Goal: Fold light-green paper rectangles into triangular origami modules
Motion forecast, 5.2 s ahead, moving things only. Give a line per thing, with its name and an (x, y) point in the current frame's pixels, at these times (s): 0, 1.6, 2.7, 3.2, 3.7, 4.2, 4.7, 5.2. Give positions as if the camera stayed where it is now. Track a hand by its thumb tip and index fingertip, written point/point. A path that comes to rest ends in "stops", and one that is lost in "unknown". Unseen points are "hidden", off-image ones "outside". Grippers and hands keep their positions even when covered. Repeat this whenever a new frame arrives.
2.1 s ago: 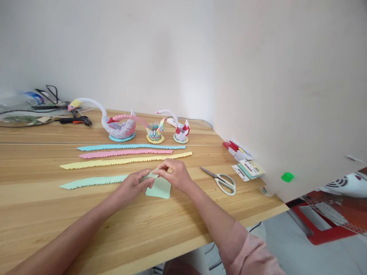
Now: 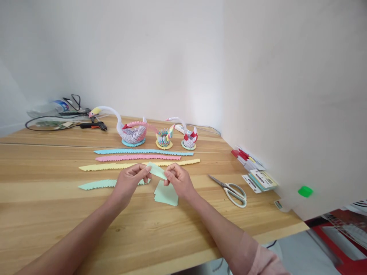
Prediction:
left hand: (152, 168)/(150, 177) (154, 170)/(150, 178) (157, 173)/(154, 178) (160, 175)/(157, 184) (161, 181)/(157, 183) (148, 166)/(144, 175) (154, 172)/(153, 181) (155, 179)/(157, 186)
right hand: (164, 171)/(167, 175) (176, 173)/(175, 179) (159, 171)/(158, 174) (160, 169)/(160, 173) (163, 168)/(163, 170) (168, 165)/(166, 157) (164, 174)/(158, 177) (159, 175)/(162, 176)

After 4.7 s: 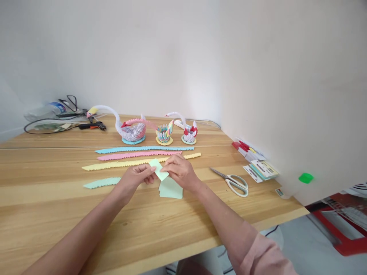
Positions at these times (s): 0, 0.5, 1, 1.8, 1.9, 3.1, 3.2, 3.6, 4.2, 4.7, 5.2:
left hand: (156, 167)/(156, 176) (157, 174)/(160, 181) (161, 171)/(162, 174) (162, 173)/(161, 181) (162, 173)/(160, 181) (167, 177)/(163, 184) (165, 175)/(162, 182) (163, 175)/(160, 183) (165, 177)/(159, 188) (161, 173)/(160, 177) (160, 171)/(162, 175)
right hand: (166, 168)/(161, 172) (161, 170)/(164, 171) (163, 167)/(162, 163) (164, 167)/(163, 167) (164, 167)/(163, 167) (165, 166)/(163, 168) (165, 166)/(163, 168) (165, 166)/(164, 168) (165, 169)/(165, 172) (167, 166)/(164, 168) (164, 169)/(162, 167)

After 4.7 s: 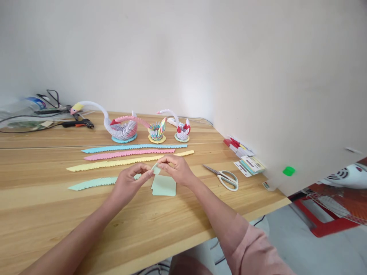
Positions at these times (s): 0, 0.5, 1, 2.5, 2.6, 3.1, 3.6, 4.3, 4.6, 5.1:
light-green origami paper piece: (155, 169) (155, 171) (149, 165) (147, 164) (147, 164) (149, 163) (148, 163) (149, 163) (152, 164) (154, 169)
left hand: (153, 172)/(152, 176) (152, 170)/(154, 174) (146, 165)/(147, 165) (150, 166)/(147, 173) (151, 166)/(149, 172) (151, 166)/(151, 172) (151, 168)/(150, 173) (151, 169)/(149, 175) (151, 168)/(150, 172) (152, 171)/(151, 175)
right hand: (159, 165)/(156, 167) (156, 167)/(153, 166) (157, 168)/(149, 160) (155, 169)/(153, 169) (155, 168)/(154, 168) (155, 165)/(159, 166) (154, 165)/(159, 166) (154, 167)/(153, 165) (153, 171)/(153, 164) (156, 167)/(155, 167)

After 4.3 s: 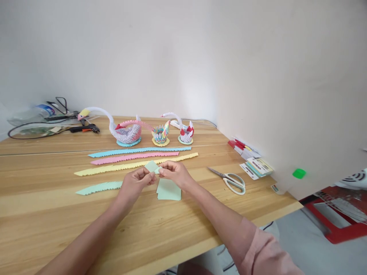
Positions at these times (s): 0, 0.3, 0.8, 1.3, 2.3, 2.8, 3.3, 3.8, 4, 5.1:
light-green origami paper piece: (153, 167) (157, 168) (159, 173) (156, 178) (158, 175) (155, 177) (156, 178) (157, 176) (161, 177) (155, 170)

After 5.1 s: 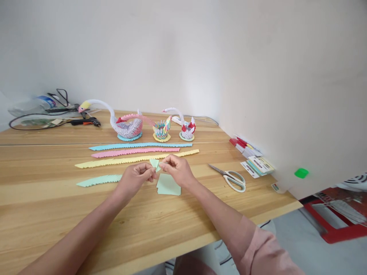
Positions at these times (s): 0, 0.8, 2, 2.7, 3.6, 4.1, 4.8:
light-green origami paper piece: (155, 165) (157, 166) (156, 163) (161, 175) (157, 165) (161, 167) (156, 163)
left hand: (158, 168)/(155, 176) (159, 169)/(156, 178) (159, 168)/(156, 176) (165, 180)/(160, 189) (160, 170)/(155, 180) (162, 173)/(157, 182) (153, 166)/(153, 168)
right hand: (161, 165)/(163, 167) (160, 164)/(165, 165) (157, 167)/(164, 170) (157, 166)/(164, 172) (160, 165)/(161, 166) (169, 154)/(164, 164) (163, 164)/(163, 164)

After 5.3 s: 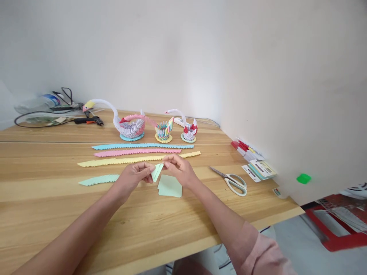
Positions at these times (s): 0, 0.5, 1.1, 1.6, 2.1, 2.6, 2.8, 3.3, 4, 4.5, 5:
light-green origami paper piece: (157, 171) (157, 173) (157, 174) (156, 175) (155, 177) (155, 178) (156, 170) (161, 174) (162, 167) stops
left hand: (157, 167)/(155, 175) (159, 168)/(157, 175) (159, 169)/(157, 176) (159, 168)/(157, 176) (158, 170)/(156, 176) (159, 171)/(160, 163) (158, 168)/(159, 162) (160, 172)/(156, 181) stops
right hand: (165, 164)/(161, 163) (162, 165)/(161, 168) (162, 166)/(162, 170) (160, 168)/(162, 171) (160, 172)/(160, 173) (160, 171)/(160, 176) (162, 166)/(164, 171) (161, 169)/(162, 172) (162, 165)/(166, 169) (163, 164)/(167, 168) (161, 166)/(167, 172)

